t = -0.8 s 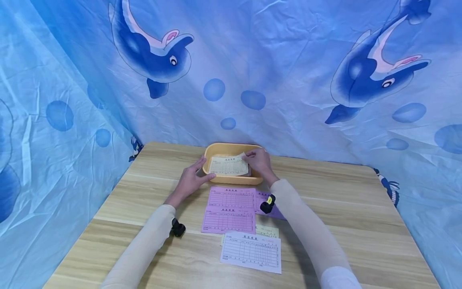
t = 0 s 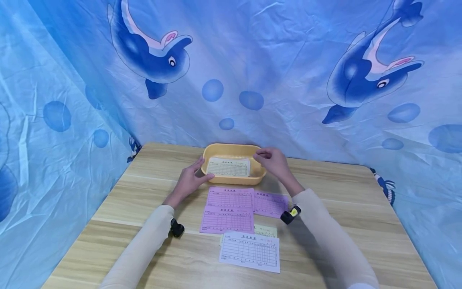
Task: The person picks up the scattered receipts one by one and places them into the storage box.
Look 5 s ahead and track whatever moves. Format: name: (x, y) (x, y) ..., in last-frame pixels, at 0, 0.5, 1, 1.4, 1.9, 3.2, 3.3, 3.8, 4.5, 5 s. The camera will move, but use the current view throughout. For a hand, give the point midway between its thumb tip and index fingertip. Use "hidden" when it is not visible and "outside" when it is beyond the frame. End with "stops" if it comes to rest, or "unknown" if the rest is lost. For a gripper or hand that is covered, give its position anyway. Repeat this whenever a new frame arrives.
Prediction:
white receipt: (250, 251) (250, 251) (250, 251) (250, 251) (250, 251) (253, 246) (254, 246) (254, 244) (255, 223) (252, 205)
right hand: (251, 156) (266, 178) (270, 207) (271, 226) (274, 237) (272, 243) (272, 243) (272, 238) (275, 218) (271, 198)

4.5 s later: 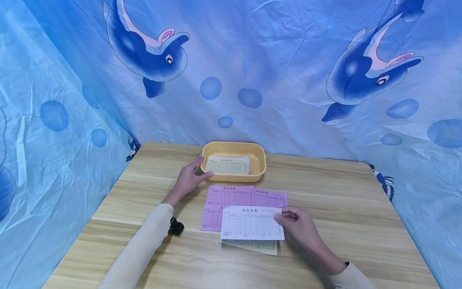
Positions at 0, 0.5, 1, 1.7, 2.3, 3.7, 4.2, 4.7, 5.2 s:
white receipt: (252, 222) (249, 204) (245, 179) (240, 159) (233, 156) (229, 164) stops
right hand: (273, 217) (269, 197) (267, 174) (259, 154) (248, 151) (246, 151) (258, 172) (260, 197) (250, 207)

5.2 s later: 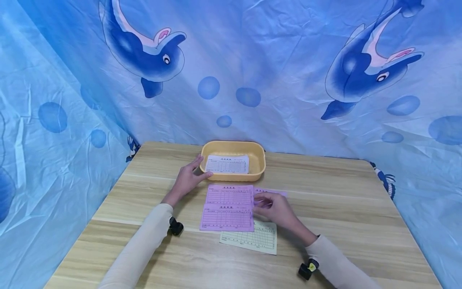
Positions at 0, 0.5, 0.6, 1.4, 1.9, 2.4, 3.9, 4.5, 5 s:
pink receipt: (227, 218) (227, 218) (227, 218) (227, 218) (227, 211) (228, 207) (231, 180) (232, 164) (234, 155)
right hand: (249, 206) (245, 209) (245, 209) (243, 211) (244, 209) (247, 200) (250, 168) (251, 156) (251, 150)

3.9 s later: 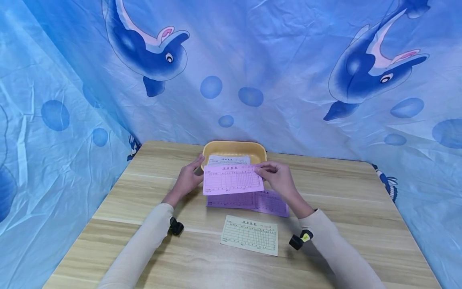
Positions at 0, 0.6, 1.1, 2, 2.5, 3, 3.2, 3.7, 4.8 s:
pink receipt: (232, 180) (234, 166) (235, 157) (232, 159) (229, 166) (233, 172) stops
right hand: (252, 169) (253, 156) (253, 150) (242, 150) (240, 154) (246, 152) (251, 159) (262, 188) (268, 225)

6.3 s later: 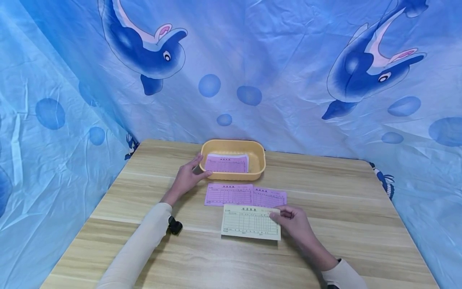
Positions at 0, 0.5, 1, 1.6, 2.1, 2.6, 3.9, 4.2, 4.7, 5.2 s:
pale yellow-green receipt: (251, 222) (253, 209) (252, 193) (245, 166) (239, 152) (232, 152) (226, 165) stops
right hand: (267, 217) (270, 205) (271, 188) (264, 162) (255, 147) (246, 145) (240, 152) (244, 148) (253, 161) (251, 176)

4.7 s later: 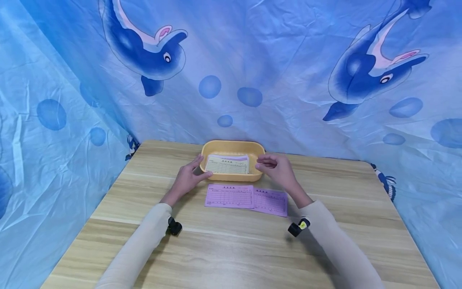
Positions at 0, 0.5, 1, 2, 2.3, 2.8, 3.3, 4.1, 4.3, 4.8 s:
pink receipt: (230, 196) (230, 196) (230, 196) (230, 196) (228, 195) (232, 190) (231, 189) (237, 196) (239, 192) (242, 181)
right hand: (253, 163) (252, 178) (250, 187) (246, 190) (246, 190) (246, 190) (246, 189) (248, 189) (251, 186) (252, 177)

